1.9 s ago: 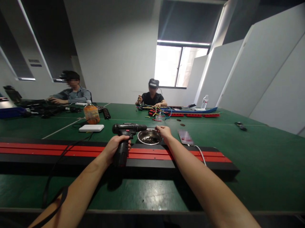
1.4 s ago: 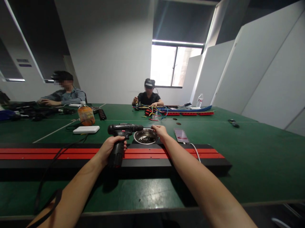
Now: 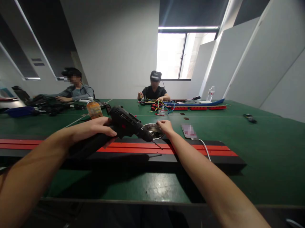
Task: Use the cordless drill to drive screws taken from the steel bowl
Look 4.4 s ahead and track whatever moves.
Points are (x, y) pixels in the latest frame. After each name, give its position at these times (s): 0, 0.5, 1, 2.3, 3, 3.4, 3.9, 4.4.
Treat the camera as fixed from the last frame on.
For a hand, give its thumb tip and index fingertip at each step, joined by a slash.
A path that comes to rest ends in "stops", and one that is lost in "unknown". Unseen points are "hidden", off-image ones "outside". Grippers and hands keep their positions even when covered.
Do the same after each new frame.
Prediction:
black cordless drill: (117, 127) (134, 120) (150, 113) (118, 121) (124, 131) stops
small dark screw: (161, 148) (159, 151) (158, 154) hidden hidden hidden hidden hidden
right hand: (157, 122)/(156, 125) (156, 123)/(155, 126) (152, 129)/(158, 127) (156, 121)/(157, 124) stops

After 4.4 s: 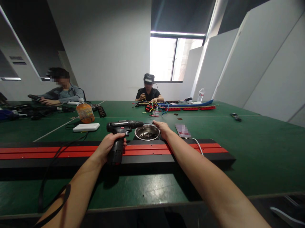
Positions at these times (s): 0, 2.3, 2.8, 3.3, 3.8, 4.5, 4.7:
black cordless drill: (119, 134) (137, 117) (150, 113) (142, 116) (115, 123) (118, 133) (117, 134)
small dark screw: (153, 123) (156, 153) (156, 154) (156, 155) hidden hidden hidden
left hand: (127, 135)/(126, 140) (133, 128)/(130, 116) (144, 117)/(141, 108) (138, 129)/(135, 115) (116, 129)/(113, 123) (124, 133)/(123, 136) (124, 134)/(123, 135)
right hand: (152, 121)/(152, 123) (149, 125)/(151, 128) (146, 129)/(150, 126) (144, 136)/(148, 129) (147, 136)/(150, 134) (152, 126)/(153, 128) (152, 124)/(152, 126)

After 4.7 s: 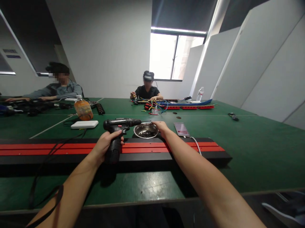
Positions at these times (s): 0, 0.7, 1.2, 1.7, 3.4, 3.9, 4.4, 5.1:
black cordless drill: (116, 131) (116, 131) (116, 131) (116, 131) (147, 110) (134, 112) (112, 122) (114, 131)
small dark screw: (152, 122) (151, 122) (150, 122) (151, 122) (155, 152) hidden hidden hidden
left hand: (123, 132)/(122, 133) (123, 132)/(122, 133) (123, 132)/(122, 133) (124, 132)/(123, 134) (142, 115)/(139, 105) (129, 126)/(131, 113) (119, 127)/(113, 129) (120, 131)/(119, 134)
right hand: (152, 122)/(151, 124) (151, 121)/(151, 122) (151, 121)/(151, 122) (151, 121)/(152, 123) (147, 128)/(153, 129) (145, 133)/(150, 130) (147, 134)/(150, 130) (146, 136)/(150, 132)

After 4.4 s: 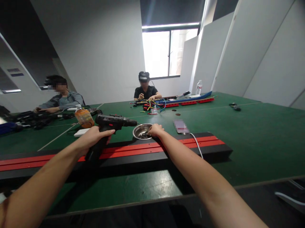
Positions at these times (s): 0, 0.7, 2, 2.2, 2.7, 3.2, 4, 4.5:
black cordless drill: (109, 128) (112, 136) stops
left hand: (116, 131)/(111, 135) (118, 136)/(118, 138) stops
right hand: (147, 135)/(150, 131) (146, 137)/(150, 132) (148, 128)/(149, 129) stops

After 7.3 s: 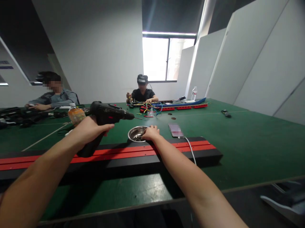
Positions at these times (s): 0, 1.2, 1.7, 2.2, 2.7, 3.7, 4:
right hand: (142, 137)/(146, 132) (147, 126)/(148, 127) stops

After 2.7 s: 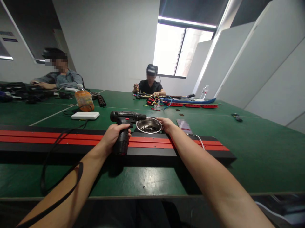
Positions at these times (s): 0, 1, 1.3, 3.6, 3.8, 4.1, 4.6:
black cordless drill: (124, 124) (124, 125) (123, 125) (134, 107) (141, 104) (152, 100) (152, 100)
small dark screw: (156, 118) (156, 118) (156, 118) (160, 138) (160, 139) (158, 139) (157, 139)
left hand: (131, 125)/(130, 131) (132, 126)/(131, 131) (131, 126)/(130, 131) (133, 116)/(131, 114) (140, 112)/(138, 108) (152, 109)/(147, 99) (145, 109)/(140, 100)

